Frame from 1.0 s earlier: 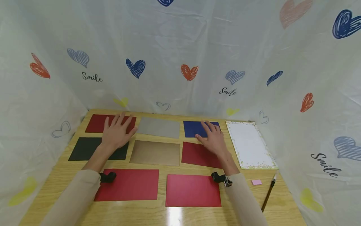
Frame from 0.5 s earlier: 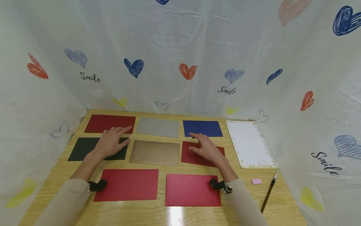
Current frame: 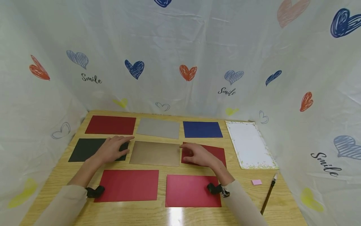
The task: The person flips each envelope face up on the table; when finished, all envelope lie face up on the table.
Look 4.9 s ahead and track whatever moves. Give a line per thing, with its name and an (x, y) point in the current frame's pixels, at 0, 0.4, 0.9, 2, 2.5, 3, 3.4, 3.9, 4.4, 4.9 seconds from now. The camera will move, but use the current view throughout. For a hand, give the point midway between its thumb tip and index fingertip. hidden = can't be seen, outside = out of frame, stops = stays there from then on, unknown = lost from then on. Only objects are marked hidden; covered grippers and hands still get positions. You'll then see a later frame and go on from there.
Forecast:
gold envelope: (155, 154) (155, 154) (155, 154) (155, 152) (155, 152) (155, 151) (154, 148) (155, 143) (156, 140) (156, 148)
right hand: (180, 154) (178, 154) (177, 155) (176, 161) (176, 164) (176, 163) (178, 157) (179, 148) (178, 142) (176, 144)

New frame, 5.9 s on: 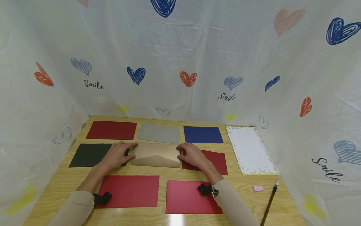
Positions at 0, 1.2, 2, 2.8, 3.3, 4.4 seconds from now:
left hand: (132, 151) (132, 153) (104, 166) (101, 179) (102, 179) (102, 176)
right hand: (175, 154) (175, 156) (160, 169) (153, 186) stops

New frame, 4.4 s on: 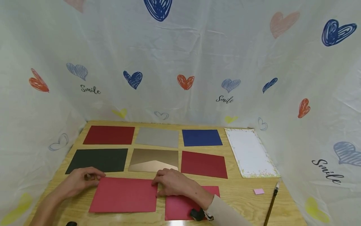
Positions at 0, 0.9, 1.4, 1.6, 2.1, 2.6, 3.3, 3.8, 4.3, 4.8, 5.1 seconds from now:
bright red envelope: (125, 195) (125, 195) (126, 193) (127, 192) (127, 190) (127, 182) (132, 168) (133, 173) (131, 186) (130, 189) (130, 192)
left hand: (99, 182) (97, 180) (100, 176) (99, 176) (98, 176) (95, 173) (95, 169) (100, 175) (104, 175) (105, 179) (105, 183)
right hand: (151, 194) (149, 201) (149, 202) (149, 203) (151, 202) (154, 193) (156, 172) (156, 173) (154, 178) (153, 180) (154, 183)

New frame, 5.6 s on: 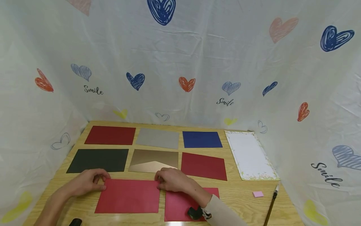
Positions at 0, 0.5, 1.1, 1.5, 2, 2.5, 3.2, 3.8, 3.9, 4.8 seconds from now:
left hand: (105, 186) (104, 187) (104, 187) (104, 184) (89, 163) (81, 166) (75, 168) (71, 168) (71, 169) (68, 167)
right hand: (154, 186) (153, 187) (153, 188) (152, 184) (137, 166) (132, 157) (128, 158) stops

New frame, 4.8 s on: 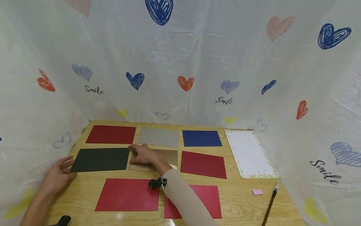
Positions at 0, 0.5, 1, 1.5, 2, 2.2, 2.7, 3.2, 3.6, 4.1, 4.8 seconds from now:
left hand: (69, 165) (66, 165) (66, 164) (66, 160) (62, 160) (63, 161) (69, 156) (75, 158) (78, 159) (79, 160) (77, 163)

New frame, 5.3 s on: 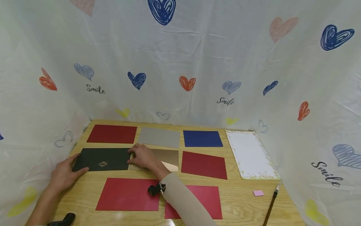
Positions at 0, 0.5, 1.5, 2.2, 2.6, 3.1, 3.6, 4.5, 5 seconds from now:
left hand: (78, 161) (78, 161) (82, 145) (84, 144) (81, 143) (78, 143) (79, 142) (80, 137) (78, 139)
right hand: (124, 159) (124, 159) (126, 145) (127, 146) (127, 147) (127, 147) (129, 145) (133, 137) (132, 136)

